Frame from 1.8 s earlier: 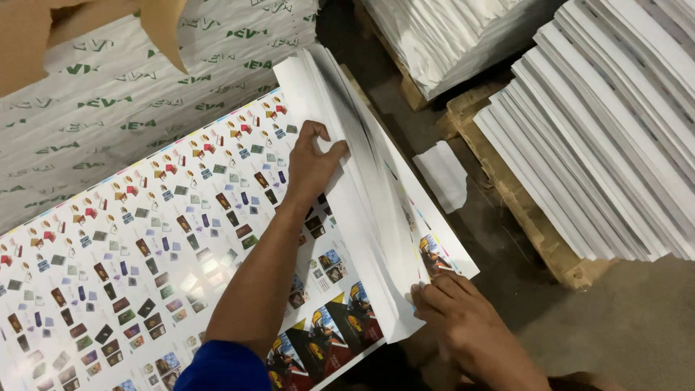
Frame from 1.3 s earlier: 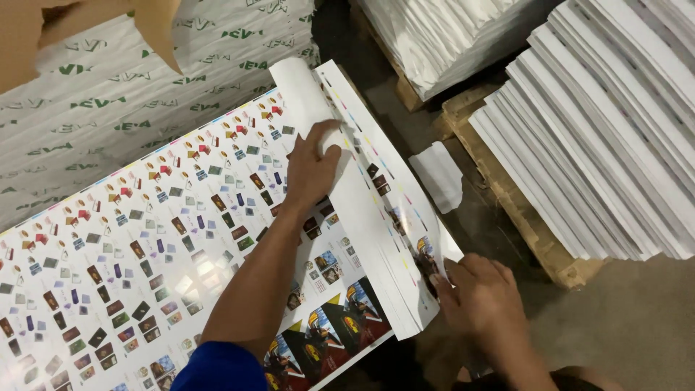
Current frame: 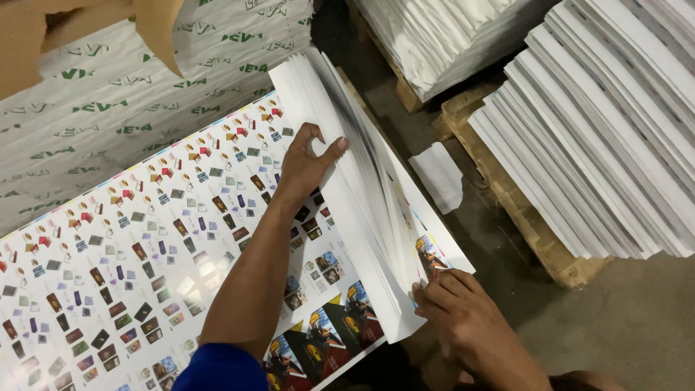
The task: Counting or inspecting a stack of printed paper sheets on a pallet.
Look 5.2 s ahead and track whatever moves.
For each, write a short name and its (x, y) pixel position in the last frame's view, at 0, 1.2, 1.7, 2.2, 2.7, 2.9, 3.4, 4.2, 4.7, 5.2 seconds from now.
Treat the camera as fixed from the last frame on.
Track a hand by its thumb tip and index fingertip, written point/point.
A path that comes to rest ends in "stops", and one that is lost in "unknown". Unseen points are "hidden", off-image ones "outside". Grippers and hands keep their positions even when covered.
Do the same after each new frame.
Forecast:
left hand: (342, 143)/(322, 144) (348, 141)/(325, 147) (347, 144)/(326, 147) (338, 154)/(320, 117) (330, 128)/(328, 151) (346, 138)/(324, 151) (348, 140)/(325, 151) (343, 150)/(323, 135) (342, 148)/(339, 143) (326, 139)/(332, 137)
right hand: (425, 326)/(415, 307) (423, 321)/(416, 308) (423, 319)/(417, 306) (436, 279)/(447, 273) (423, 325)/(416, 306) (428, 325)/(414, 308) (427, 321)/(417, 304) (452, 269)/(453, 270) (443, 278)/(449, 274) (427, 319)/(418, 300)

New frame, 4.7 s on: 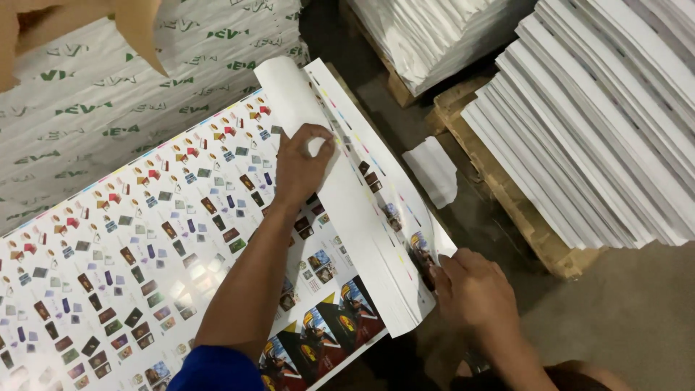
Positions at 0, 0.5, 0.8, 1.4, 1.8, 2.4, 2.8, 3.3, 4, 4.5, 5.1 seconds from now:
left hand: (331, 146)/(329, 141) (315, 137)/(321, 135) (304, 121)/(321, 144) (324, 140)/(326, 134) (296, 118)/(317, 135) (321, 130)/(314, 147) (322, 133)/(312, 150) (323, 133)/(311, 147) (305, 163)/(289, 155) (318, 146)/(322, 130) (312, 125)/(313, 150)
right hand: (436, 273)/(442, 269) (421, 315)/(412, 296) (418, 316)/(408, 305) (426, 284)/(430, 273) (413, 323)/(402, 309) (418, 322)/(409, 302) (418, 318)/(409, 302) (422, 322)/(413, 304) (415, 317)/(412, 303) (422, 327)/(412, 299) (420, 327)/(407, 299)

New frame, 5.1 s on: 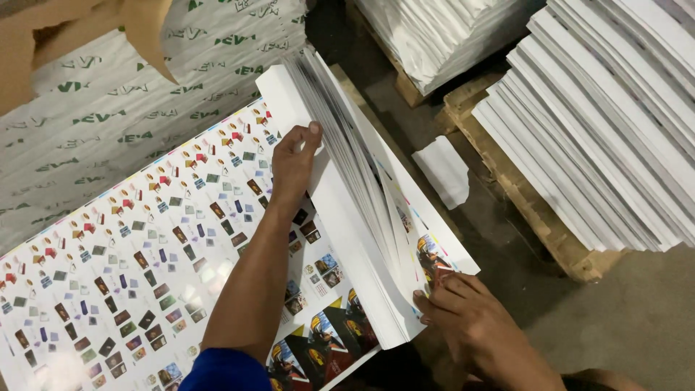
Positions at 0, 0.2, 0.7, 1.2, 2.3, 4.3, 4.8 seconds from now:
stack of large printed paper sheets: (302, 252) (301, 252) (301, 254) (301, 255) (307, 247) (269, 234) (250, 305)
left hand: (316, 127)/(318, 152) (308, 125)/(318, 151) (309, 125)/(318, 153) (328, 135)/(311, 155) (322, 146)/(309, 143) (82, 260)/(47, 266) (279, 122)/(265, 101)
right hand: (427, 328)/(414, 299) (430, 335)/(414, 301) (434, 330)/(422, 309) (429, 333)/(421, 311) (440, 292)/(431, 268) unknown

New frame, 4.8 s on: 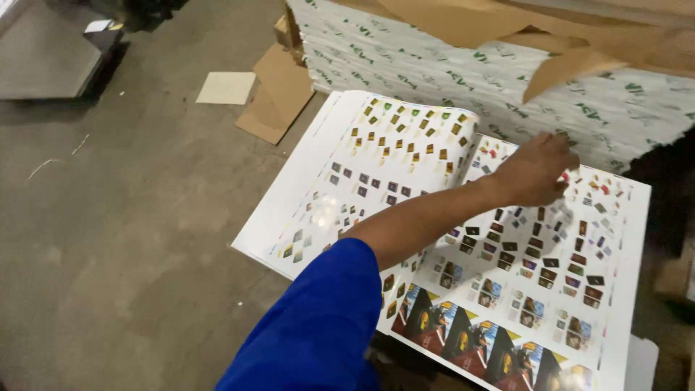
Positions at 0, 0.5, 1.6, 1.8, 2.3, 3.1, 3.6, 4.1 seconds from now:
stack of large printed paper sheets: (467, 241) (467, 241) (515, 273) (508, 271) (501, 270) (500, 267) (507, 270) (479, 261)
left hand: (555, 183)/(567, 164) (543, 244)/(554, 236) (552, 238)/(542, 225) (551, 238)/(539, 223) (552, 235)/(548, 226) (548, 232)/(547, 222) (553, 227)/(547, 223) (571, 202)/(558, 220)

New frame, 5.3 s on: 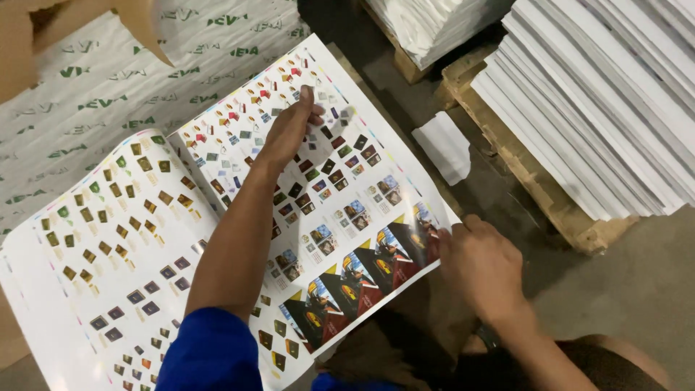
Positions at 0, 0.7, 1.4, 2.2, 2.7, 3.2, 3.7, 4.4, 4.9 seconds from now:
left hand: (301, 91)/(323, 119) (295, 97)/(315, 128) (317, 107)/(311, 126) (320, 108)/(313, 128) (323, 109)/(313, 127) (315, 125)/(304, 111) (309, 113)/(321, 108) (316, 103)/(306, 126) (316, 107)/(304, 124)
right hand: (444, 238)/(458, 246) (424, 279)/(418, 267) (419, 275)/(420, 262) (421, 269)/(422, 256) (422, 268)/(425, 255) (424, 263)/(429, 248) (427, 266)/(424, 258) (424, 282)/(415, 268) (425, 279)/(417, 269)

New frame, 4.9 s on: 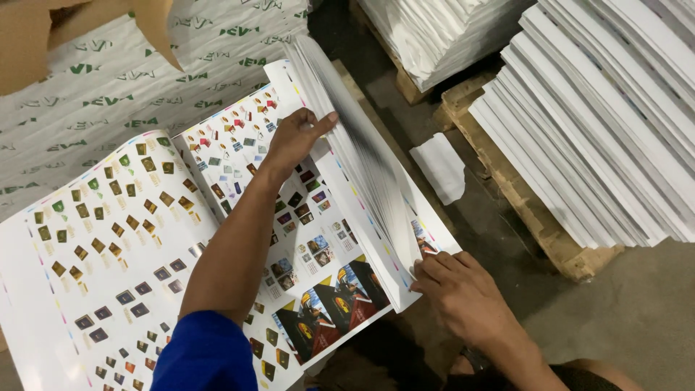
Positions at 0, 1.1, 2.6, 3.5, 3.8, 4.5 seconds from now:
left hand: (333, 117)/(318, 132) (323, 130)/(295, 107) (333, 116)/(315, 119) (308, 103)/(323, 119) (315, 104)/(311, 128) (326, 112)/(312, 126)
right hand: (424, 295)/(415, 283) (404, 275)/(432, 272) (414, 292)/(412, 285) (413, 295)/(409, 287) (416, 302)/(406, 292) (418, 297)/(410, 291)

